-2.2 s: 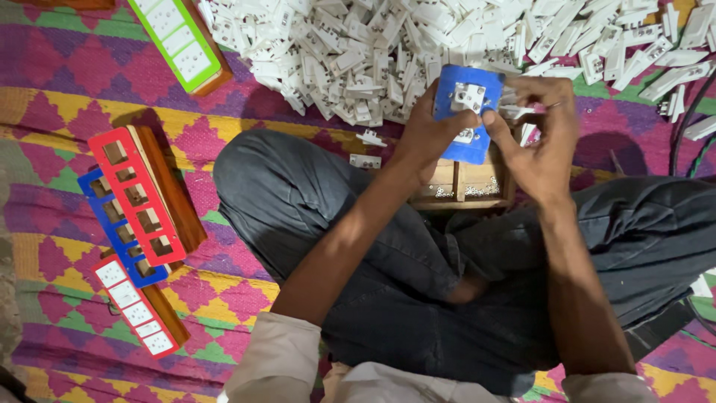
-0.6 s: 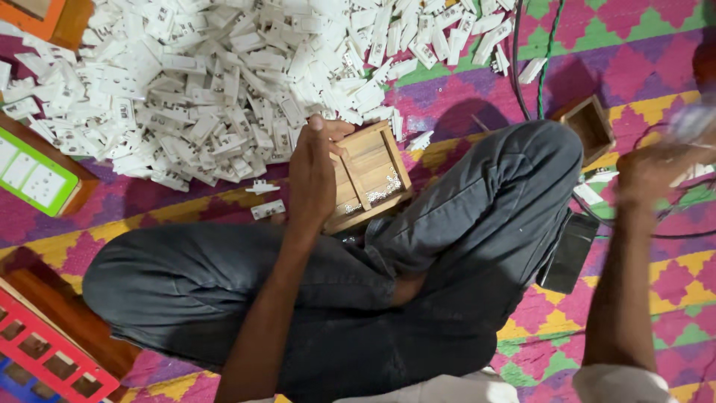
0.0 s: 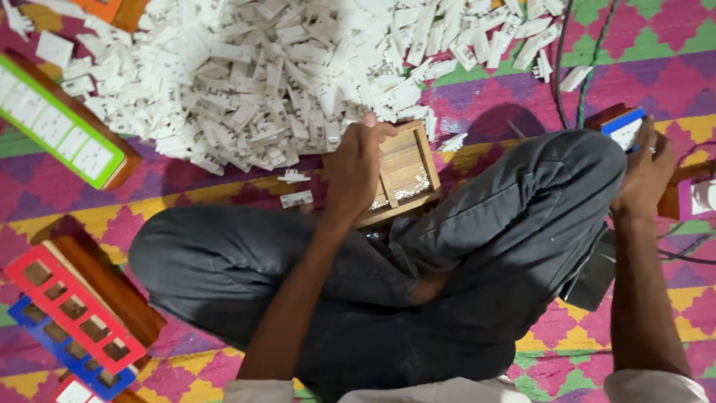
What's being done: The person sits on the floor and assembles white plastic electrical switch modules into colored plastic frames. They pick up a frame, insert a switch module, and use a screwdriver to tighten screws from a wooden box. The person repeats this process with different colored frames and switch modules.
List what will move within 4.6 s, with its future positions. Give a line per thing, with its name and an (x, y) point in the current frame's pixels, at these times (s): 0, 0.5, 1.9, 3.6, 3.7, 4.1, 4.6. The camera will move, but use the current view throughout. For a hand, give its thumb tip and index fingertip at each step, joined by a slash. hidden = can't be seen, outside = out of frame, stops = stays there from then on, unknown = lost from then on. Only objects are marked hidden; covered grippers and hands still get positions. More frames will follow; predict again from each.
small wooden switch box: (607, 121) (604, 64) hidden hidden hidden hidden hidden
small wooden switch box: hidden hidden hidden hidden outside (620, 122) (611, 121)
left hand: (371, 120)/(391, 133) (421, 144)/(410, 122) (323, 114)/(351, 120) (403, 165)/(397, 154) (403, 164)/(397, 153) (417, 161)/(401, 152) (416, 159)/(401, 152)
right hand: (623, 147)/(648, 121) (591, 76)/(577, 38) outside unknown

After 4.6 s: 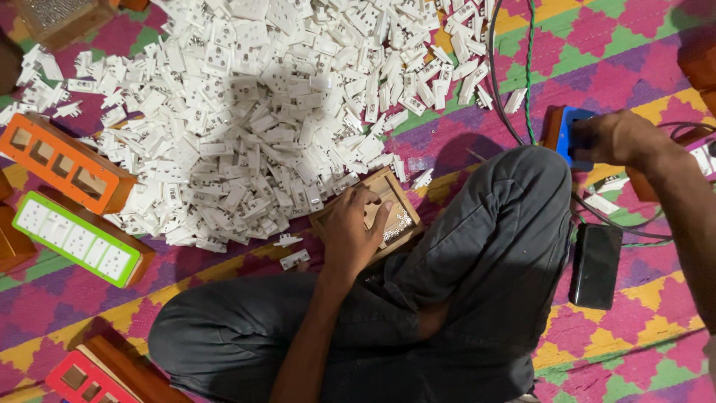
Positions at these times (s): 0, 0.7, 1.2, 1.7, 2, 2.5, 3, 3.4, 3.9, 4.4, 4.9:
blue faceplate with two cutouts: (575, 137) (580, 130) (573, 128) (558, 125) (550, 123) (530, 115) (545, 101) (401, 157) (332, 163) (325, 158) (357, 162)
left hand: (389, 203)/(374, 199) (385, 208)/(376, 202) (386, 208)/(377, 201) (385, 208)/(375, 200) (385, 209)/(375, 200) (386, 210)/(376, 201) (389, 194)/(381, 185) (370, 185)/(358, 177) (323, 177)/(318, 177) (310, 173)/(318, 158) (324, 160)/(357, 159)
right hand: (571, 152)/(567, 131) (563, 144)/(567, 132) (571, 144)/(582, 133) (524, 129)/(562, 119) (505, 81)/(533, 102) (542, 98)/(553, 84) (488, 105)/(471, 103) (383, 170)/(371, 173) (357, 67)/(361, 73) (323, 40)/(325, 31) (358, 175)/(352, 165)

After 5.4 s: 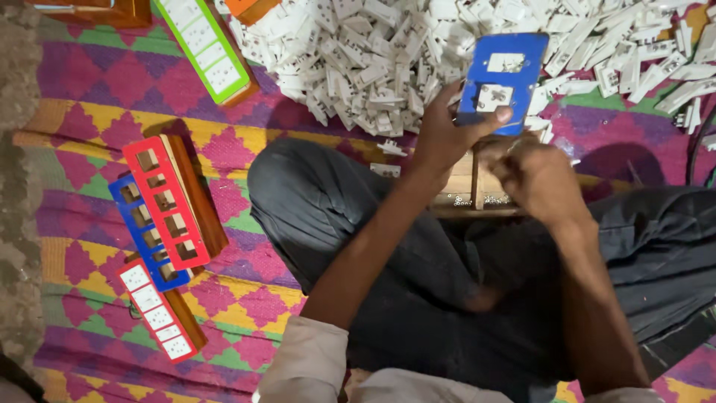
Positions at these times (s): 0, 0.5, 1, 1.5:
blue faceplate with two cutouts: (502, 83) (486, 86) (506, 111) (491, 98)
white socket module: (493, 98) (480, 105) (497, 126) (486, 118)
left hand: (507, 113)/(485, 84) (496, 118)/(477, 91) (510, 143)/(491, 109) (503, 134)/(491, 111)
right hand: (487, 159)/(499, 157) (453, 190)/(456, 179) (540, 133)/(527, 143) (531, 128)/(521, 139)

